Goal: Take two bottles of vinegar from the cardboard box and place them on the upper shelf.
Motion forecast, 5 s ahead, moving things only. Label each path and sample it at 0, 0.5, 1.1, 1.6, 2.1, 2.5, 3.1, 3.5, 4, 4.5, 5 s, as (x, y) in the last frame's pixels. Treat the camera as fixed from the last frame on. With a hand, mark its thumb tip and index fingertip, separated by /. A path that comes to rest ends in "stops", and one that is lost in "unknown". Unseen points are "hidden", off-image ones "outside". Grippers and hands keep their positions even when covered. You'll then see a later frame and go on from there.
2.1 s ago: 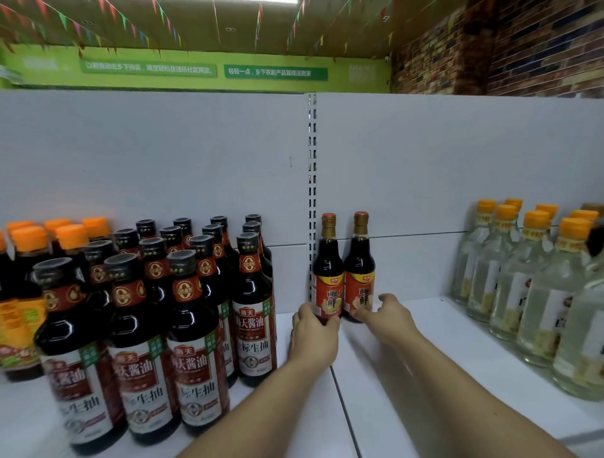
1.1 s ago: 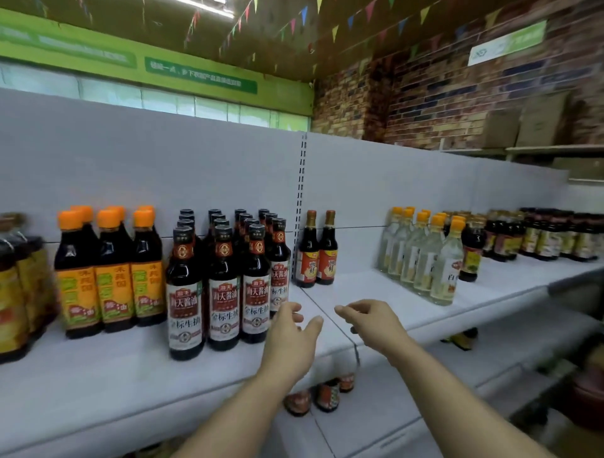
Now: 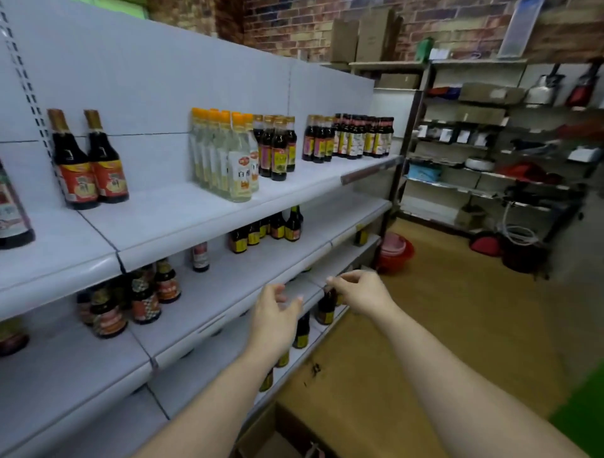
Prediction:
dark vinegar bottle with red cap: hidden outside outside outside outside outside outside outside outside (331, 446) (334, 411)
dark vinegar bottle with red cap: hidden outside outside outside outside outside outside outside outside (350, 457) (356, 421)
left hand: (298, 292)/(284, 285) (307, 347)/(294, 343) (315, 414)/(310, 408) outside outside outside outside outside outside (333, 447)/(330, 443) (336, 408)/(329, 405)
right hand: (325, 273)/(334, 285) (338, 324)/(346, 328) (346, 422)/(352, 426) outside outside outside outside outside outside outside/(358, 455) (358, 420)/(364, 418)

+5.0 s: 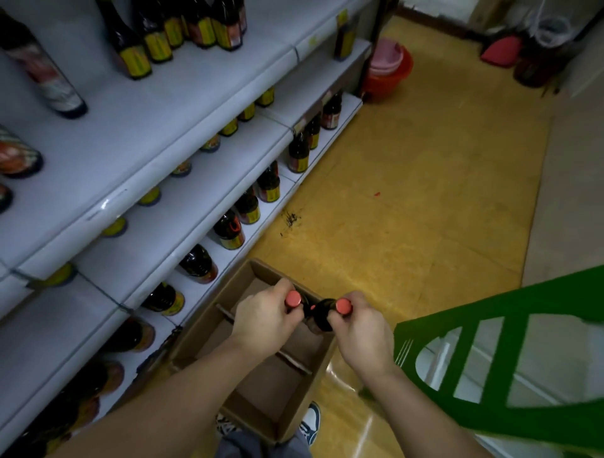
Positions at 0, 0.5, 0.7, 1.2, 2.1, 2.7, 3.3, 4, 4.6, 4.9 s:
dark vinegar bottle with red cap: (299, 306) (275, 320) (259, 321) (177, 293) hidden hidden hidden hidden hidden hidden
dark vinegar bottle with red cap: (329, 314) (327, 318) (325, 313) (298, 272) hidden hidden hidden hidden hidden hidden
left hand: (302, 302)/(293, 298) (283, 292)/(261, 289) (269, 280)/(238, 282) (186, 186)/(127, 181) unknown
right hand: (332, 311)/(339, 307) (332, 289)/(349, 293) (332, 269)/(354, 276) (296, 139)/(347, 149) unknown

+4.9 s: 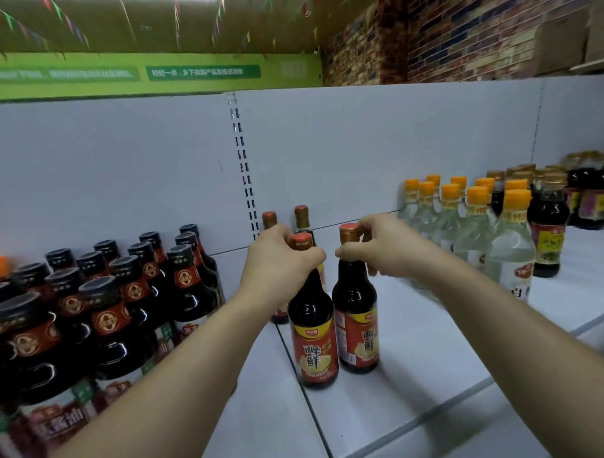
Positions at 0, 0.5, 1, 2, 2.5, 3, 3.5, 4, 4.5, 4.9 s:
dark vinegar bottle with red cap: (312, 323) (313, 319) (312, 320) (311, 320) (311, 321) (312, 321) (303, 310) (292, 294) (287, 288) (286, 288)
dark vinegar bottle with red cap: (355, 308) (355, 307) (352, 293) (337, 257) stops
left hand: (319, 251)/(303, 252) (342, 315)/(309, 277) (336, 339)/(308, 299) (331, 342)/(307, 304) (334, 344)/(304, 299) (294, 372)/(303, 320) (297, 361)/(286, 314) (291, 356)/(279, 302) (291, 348)/(279, 297) (287, 350)/(280, 299)
right hand: (336, 251)/(349, 248) (359, 346)/(365, 289) (355, 331)/(360, 298) (334, 283)/(345, 266) (336, 284)/(359, 259) (322, 349)/(329, 324) (312, 334)/(318, 306) (304, 314)/(303, 294) (297, 307)/(300, 286) (295, 308)/(299, 286)

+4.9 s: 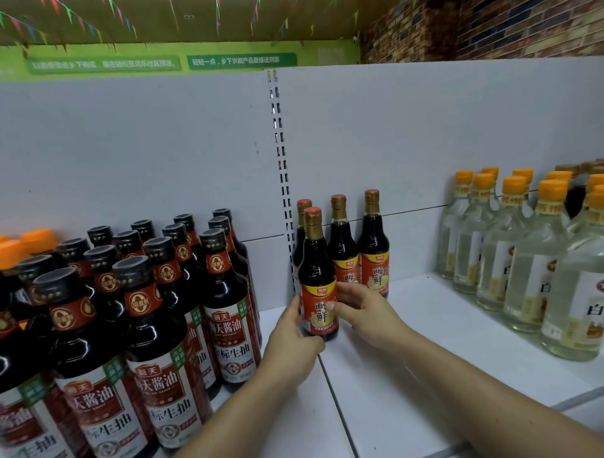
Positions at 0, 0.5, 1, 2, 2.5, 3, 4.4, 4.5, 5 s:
left hand: (317, 346)/(312, 292) (321, 342)/(314, 299) (315, 342)/(300, 328) outside/(167, 439) outside unknown
right hand: (327, 303)/(332, 280) (334, 297)/(340, 286) (329, 326)/(332, 319) outside/(285, 435) outside unknown

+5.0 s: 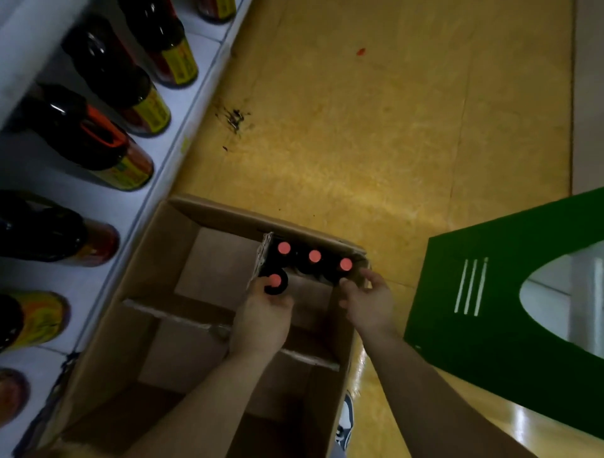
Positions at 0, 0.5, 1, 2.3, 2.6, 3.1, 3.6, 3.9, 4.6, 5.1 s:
dark vinegar bottle with red cap: (276, 282) (276, 282) (276, 282) (281, 283) (265, 276) hidden hidden hidden hidden hidden
dark vinegar bottle with red cap: (341, 269) (343, 268) (342, 272) (368, 293) (423, 296) hidden hidden hidden hidden hidden
left hand: (286, 293)/(280, 282) (285, 282)/(277, 268) (281, 281)/(271, 272) (292, 298)/(268, 305) (278, 312)/(209, 340) unknown
right hand: (341, 279)/(355, 268) (328, 268)/(339, 257) (336, 272)/(342, 265) (370, 292)/(381, 277) (443, 277)/(470, 263) unknown

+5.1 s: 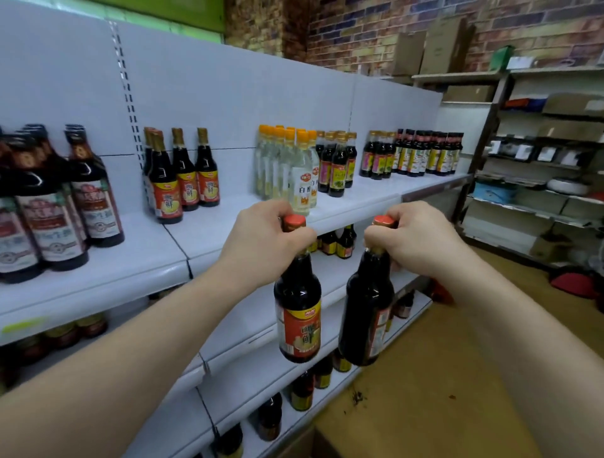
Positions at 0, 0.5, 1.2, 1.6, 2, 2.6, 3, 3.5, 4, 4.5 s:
dark vinegar bottle with red cap: (297, 298) (138, 285) outside (62, 226) (124, 192) (161, 189) (172, 189) (180, 190) stops
dark vinegar bottle with red cap: (368, 300) (223, 282) (89, 253) (130, 212) (175, 181) (199, 182) (208, 187) (214, 188) (213, 187) (216, 190)
left hand: (308, 231)/(288, 235) (151, 197)/(134, 204) outside (62, 141)/(49, 152) (121, 126)/(110, 132) (161, 134)/(151, 141) (178, 142)/(166, 145) (188, 148)/(175, 148) (193, 149)/(178, 153) (196, 170)/(180, 165)
right hand: (369, 234)/(383, 247) (226, 206)/(237, 222) (79, 162)/(97, 178) (118, 144)/(130, 158) (162, 126)/(170, 138) (189, 134)/(197, 145) (197, 142)/(204, 151) (207, 151)/(217, 157) (201, 151)/(210, 156) (212, 181)/(224, 172)

